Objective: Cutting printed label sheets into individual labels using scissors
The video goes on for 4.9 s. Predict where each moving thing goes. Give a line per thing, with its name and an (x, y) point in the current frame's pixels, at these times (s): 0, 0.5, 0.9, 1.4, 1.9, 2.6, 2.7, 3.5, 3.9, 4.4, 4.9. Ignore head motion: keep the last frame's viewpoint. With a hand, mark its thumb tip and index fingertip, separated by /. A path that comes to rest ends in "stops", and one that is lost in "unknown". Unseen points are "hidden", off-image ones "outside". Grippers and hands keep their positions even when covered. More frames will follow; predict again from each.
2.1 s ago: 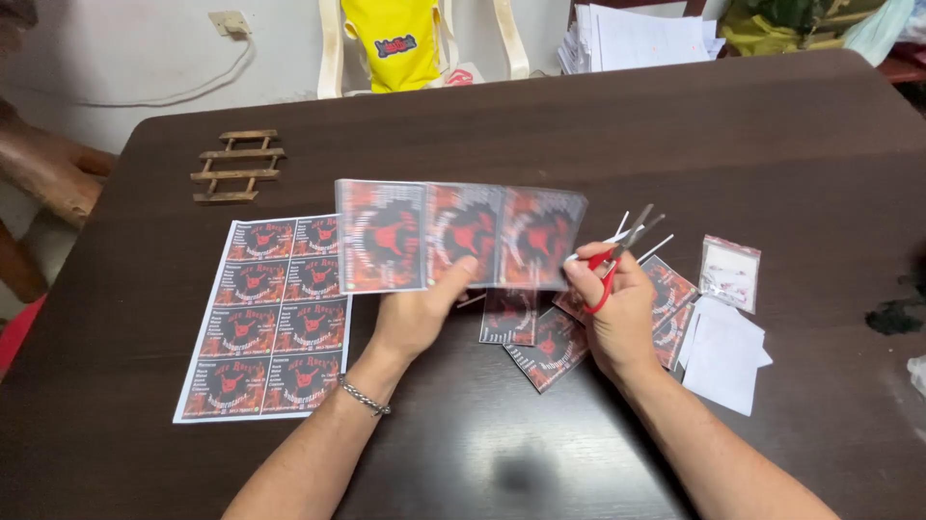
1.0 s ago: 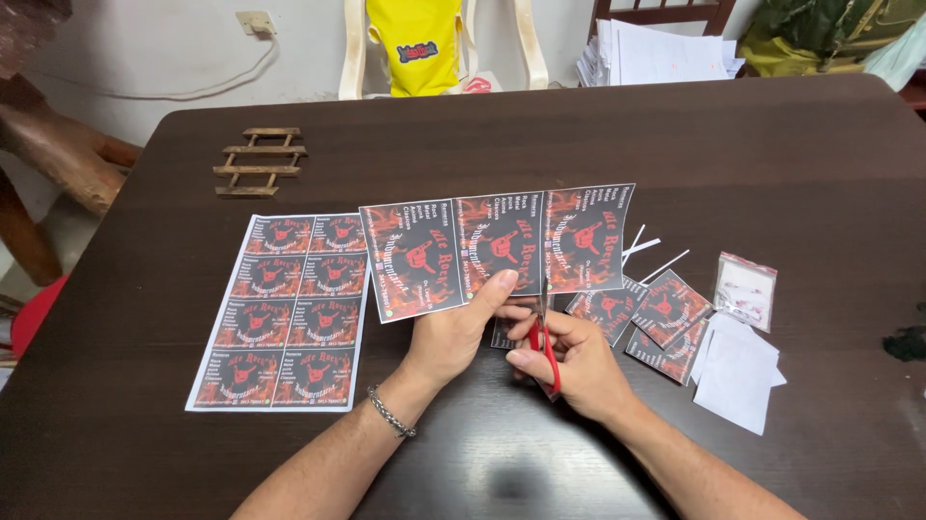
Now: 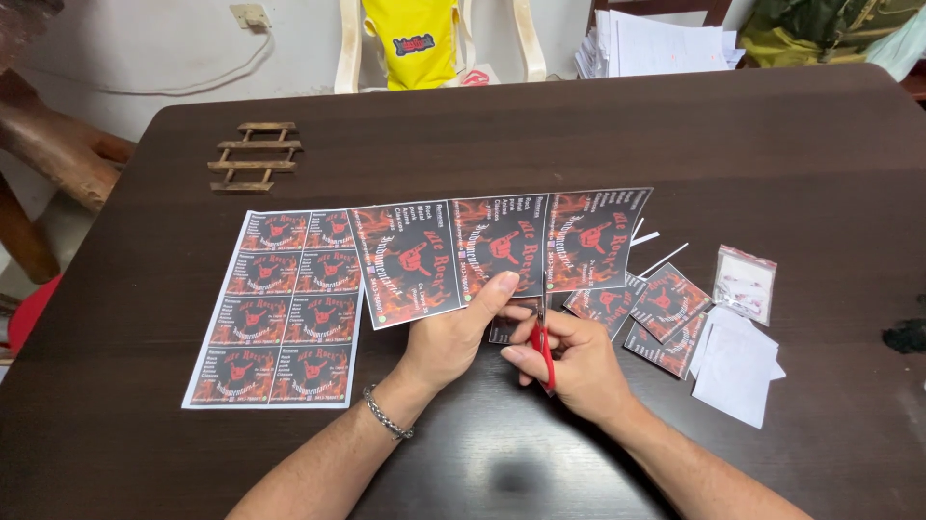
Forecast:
red-handled scissors: (544, 332) (557, 329) (562, 315) (560, 312) (563, 313) (571, 315) (571, 316) (576, 324) (582, 330) stops
printed label strip: (501, 253) (522, 239) (529, 234) (525, 230) (531, 237) (541, 249) (541, 249) (548, 257) (551, 262) (553, 263) (557, 274)
left hand: (506, 297)/(496, 263) (502, 274)/(478, 230) (455, 244)/(445, 226) (460, 242)/(456, 237) (466, 246)/(462, 242) (475, 253)/(469, 248) (475, 251)/(469, 247) (480, 260)/(475, 255) (486, 266)/(479, 260) (487, 265)/(480, 260) (499, 270)/(491, 265)
right hand: (505, 353)/(509, 343) (514, 343)/(521, 337) (521, 322)/(529, 317) (520, 326)/(525, 325) (523, 322)/(528, 321) (530, 316)/(535, 322) (530, 316)/(536, 323) (538, 316)/(546, 322) (544, 316)/(553, 333) (549, 320)/(559, 336) (542, 324)/(551, 332)

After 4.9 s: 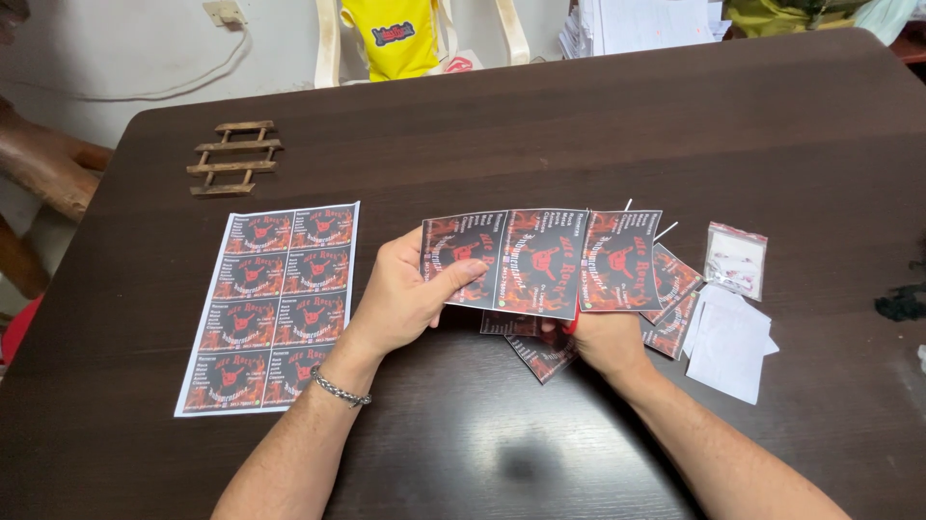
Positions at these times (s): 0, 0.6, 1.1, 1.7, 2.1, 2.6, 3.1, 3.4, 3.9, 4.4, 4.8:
red-handled scissors: (572, 322) (525, 315) (518, 326) (518, 327) (518, 328) (519, 329) (525, 328) (525, 327) (536, 327) (531, 346) (532, 341)
printed label strip: (541, 261) (443, 197) (500, 239) (501, 240) (502, 238) (506, 240) (521, 254) (521, 256) (530, 262) (520, 273) (521, 292)
left hand: (482, 262)/(473, 256) (422, 214)/(401, 204) (481, 257)/(452, 216) (481, 256)/(453, 216) (480, 258)/(452, 217) (480, 259)/(452, 218) (493, 270)/(470, 223) (494, 272)/(471, 225) (509, 278)/(486, 233) (492, 271)/(458, 216) (494, 273)/(469, 221)
right hand: (532, 313)/(541, 320) (497, 346)/(497, 330) (489, 357)/(490, 340) (488, 355)/(490, 341) (485, 351)/(491, 349) (484, 351)/(495, 357) (490, 345)/(499, 348) (491, 342)/(498, 347) (500, 337)/(510, 346) (491, 344)/(498, 349) (491, 346)/(500, 347)

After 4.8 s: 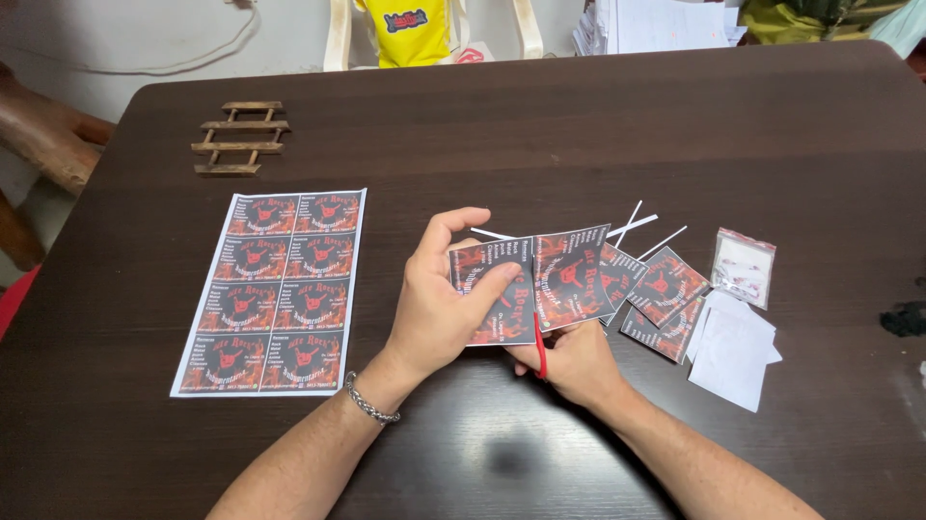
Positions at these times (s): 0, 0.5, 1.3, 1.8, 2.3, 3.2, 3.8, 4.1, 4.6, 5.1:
red-handled scissors: (538, 338) (536, 344) (534, 316) (597, 297) (569, 310) (523, 337) (519, 334) (521, 329) (531, 326) (530, 328)
printed label strip: (531, 287) (532, 288) (472, 267) (536, 297) stops
full printed label sheet: (273, 290) (273, 290) (273, 290) (273, 290) (281, 290) (284, 286) (285, 289) (280, 284) (290, 313) (286, 316)
left hand: (506, 267)/(483, 213) (505, 269)/(481, 215) (479, 245)/(455, 202) (483, 288)/(455, 215) (202, 339)/(183, 332) (313, 368)/(291, 318) (342, 371)/(338, 349) (275, 352)/(262, 330) (376, 425)/(351, 365) (373, 396)/(362, 381)
right hand: (497, 341)/(505, 343) (498, 339)/(508, 357) (498, 332)/(509, 343) (558, 314)/(552, 299) (531, 330)/(536, 322) (494, 365)/(513, 354) (489, 363)/(510, 353) (494, 356)/(507, 347) (503, 353)/(509, 342) (503, 358)/(506, 339)

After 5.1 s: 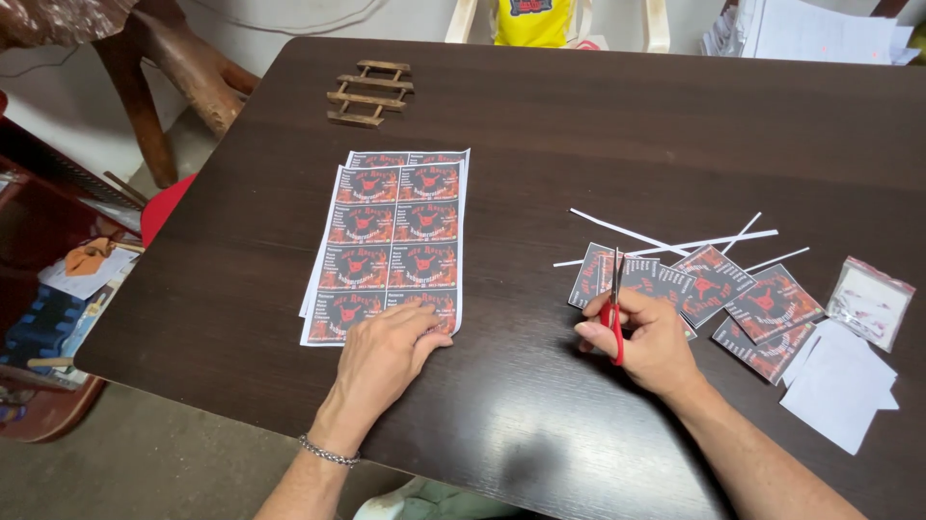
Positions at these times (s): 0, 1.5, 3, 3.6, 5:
red-handled scissors: (613, 309) (628, 293) (622, 288) (628, 285) (632, 283)
full printed label sheet: (389, 248) (413, 233) (480, 50) (530, 77) (535, 75)
left hand: (449, 339)/(441, 324) (472, 308)/(475, 300) (476, 177)/(458, 181) (491, 187)/(481, 191) (495, 192)/(484, 187)
right hand: (580, 332)/(586, 316) (629, 280)/(585, 287) (587, 314)/(594, 286) (594, 303)/(596, 285) (593, 300)/(598, 281)

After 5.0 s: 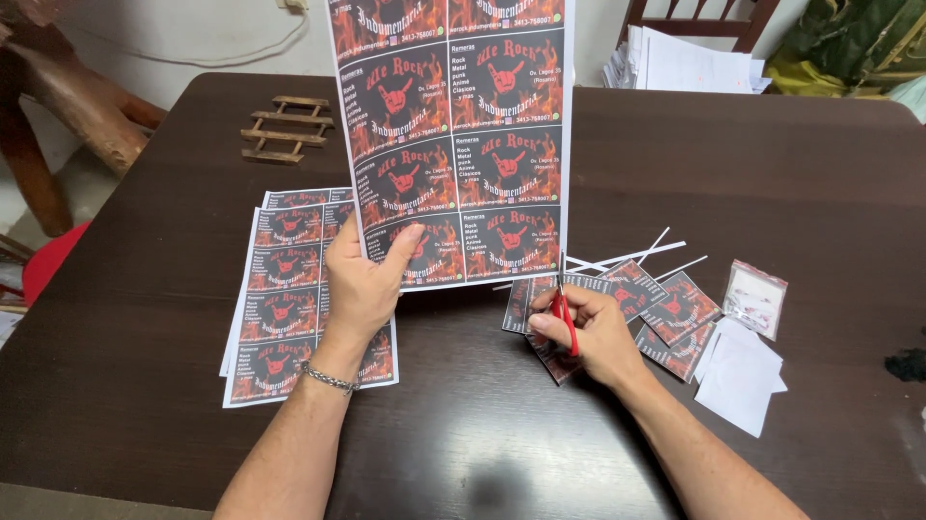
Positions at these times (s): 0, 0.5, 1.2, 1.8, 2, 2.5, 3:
full printed label sheet: (450, 116) (449, 116) (449, 116) (447, 117) (447, 117) (449, 119) (468, 129)
left hand: (422, 229)/(411, 224) (420, 227)/(409, 221) (424, 228)/(410, 222) (421, 227)/(407, 219) (420, 227)/(406, 219) (429, 227)/(404, 222) (440, 237)/(417, 223)

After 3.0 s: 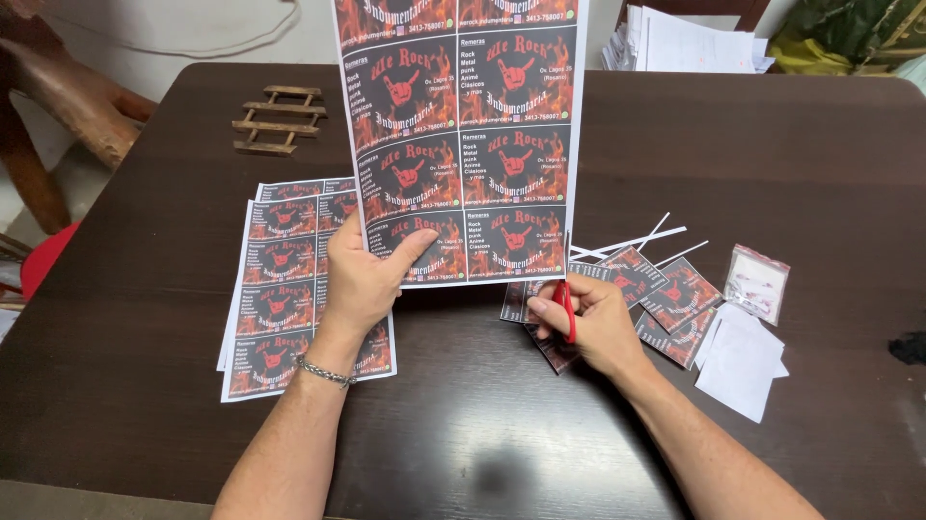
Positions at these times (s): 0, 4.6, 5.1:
red-handled scissors: (564, 293) (594, 300) hidden
right hand: (526, 306)/(530, 304) (551, 276)/(560, 243) (559, 278)/(569, 248)

